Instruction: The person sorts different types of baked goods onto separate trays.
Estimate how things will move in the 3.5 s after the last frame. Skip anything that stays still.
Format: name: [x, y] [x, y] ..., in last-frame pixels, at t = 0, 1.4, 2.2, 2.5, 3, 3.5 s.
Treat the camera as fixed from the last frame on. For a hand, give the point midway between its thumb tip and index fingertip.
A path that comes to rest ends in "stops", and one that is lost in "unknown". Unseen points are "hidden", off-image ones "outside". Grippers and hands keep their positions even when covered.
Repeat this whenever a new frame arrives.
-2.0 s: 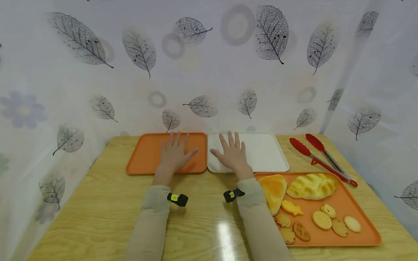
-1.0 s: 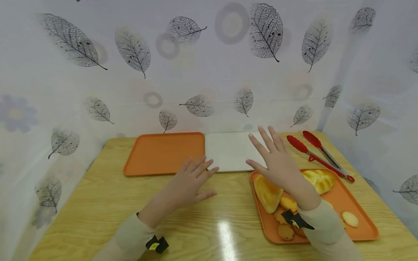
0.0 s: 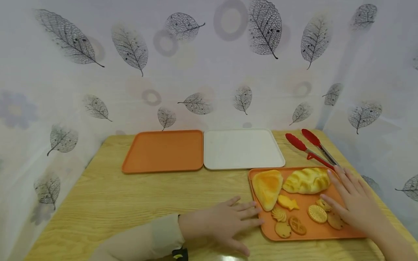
orange tray with cookies: [308, 204] [291, 206] [247, 203] [237, 204] [221, 204] [217, 204]
long ridged bread: [306, 181] [293, 187] [254, 182] [245, 182] [232, 182] [229, 181]
triangular bread: [267, 187] [251, 190] [211, 187] [202, 189] [190, 188] [186, 187]
small scalloped cookie: [323, 204] [306, 207] [263, 205] [254, 205] [240, 205] [236, 205]
left hand: [258, 238] [239, 239] [191, 221] [184, 208] [175, 206] unknown
right hand: [325, 183] [328, 206] [297, 208] [286, 208] [274, 207] [269, 204]

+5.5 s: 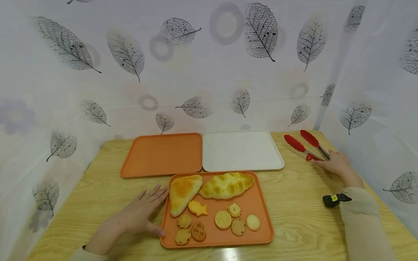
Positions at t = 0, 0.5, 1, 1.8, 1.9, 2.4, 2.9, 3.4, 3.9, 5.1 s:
red-tipped metal tongs: [316, 152] [316, 152] [313, 149] [298, 135] [292, 136] [275, 154] [266, 169] [262, 173] [262, 172] [253, 146]
long ridged bread: [226, 186] [226, 186] [226, 186] [226, 186] [226, 186] [226, 186] [226, 186] [226, 186] [225, 186] [218, 159]
right hand: [322, 155] [322, 158] [322, 154] [305, 141] [301, 142] [282, 157] [274, 170] [271, 173] [271, 171] [263, 147]

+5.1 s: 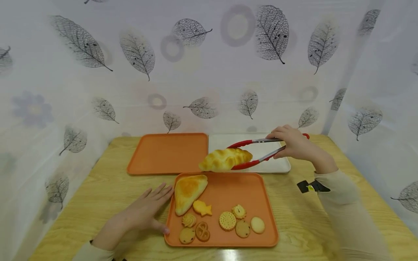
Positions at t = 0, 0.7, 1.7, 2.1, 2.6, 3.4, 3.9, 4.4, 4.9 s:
red-tipped metal tongs: [263, 149] [233, 140] [210, 137] [210, 137] [208, 136] [219, 143] [226, 159] [224, 167] [220, 167]
long ridged bread: [225, 159] [204, 148] [183, 141] stops
right hand: [270, 149] [241, 138] [215, 135] [215, 136] [214, 135] [227, 142] [236, 157] [233, 163] [227, 165]

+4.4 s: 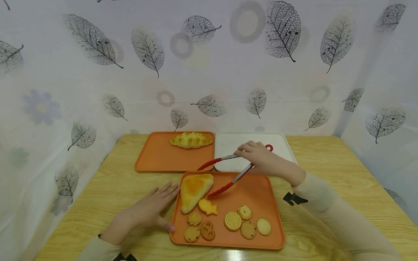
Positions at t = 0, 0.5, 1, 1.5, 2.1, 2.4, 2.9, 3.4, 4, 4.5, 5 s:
red-tipped metal tongs: [230, 168] [226, 169] [226, 169] [233, 167] [235, 157] [229, 149] [217, 145] [201, 144] [193, 145] stops
triangular bread: [195, 190] [195, 190] [195, 190] [202, 187] [200, 174] [196, 162] [186, 157] [172, 154] [164, 155] stops
right hand: [240, 164] [233, 166] [235, 167] [243, 165] [245, 155] [239, 147] [226, 144] [209, 143] [199, 145] stops

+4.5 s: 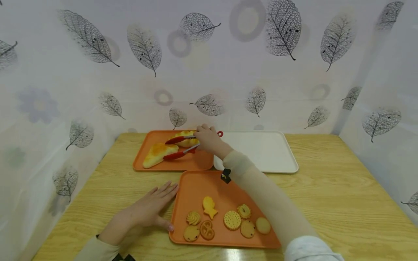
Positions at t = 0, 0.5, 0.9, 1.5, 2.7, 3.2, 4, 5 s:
red-tipped metal tongs: [187, 144] [189, 143] [198, 139] [229, 142] [284, 183] [284, 192] [277, 194] [277, 185]
small scalloped cookie: [244, 211] [244, 211] [244, 211] [244, 211] [244, 211] [244, 211] [241, 208] [241, 196]
right hand: [194, 145] [196, 143] [206, 139] [239, 143] [294, 183] [292, 191] [285, 192] [288, 183]

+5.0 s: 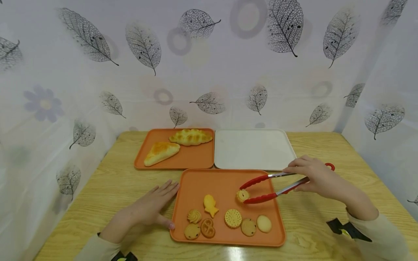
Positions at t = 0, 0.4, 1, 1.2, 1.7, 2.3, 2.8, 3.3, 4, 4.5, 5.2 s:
red-tipped metal tongs: [278, 184] [283, 172] [289, 148] [291, 141] [299, 136] [302, 138] [302, 138] [304, 137] [305, 146] [303, 164] [298, 196]
small scalloped cookie: [242, 195] [245, 179] [252, 150] [256, 141] [266, 132] [273, 135] stops
right hand: [289, 182] [293, 171] [301, 150] [304, 144] [308, 138] [310, 140] [310, 140] [311, 139] [315, 150] [316, 169] [310, 197]

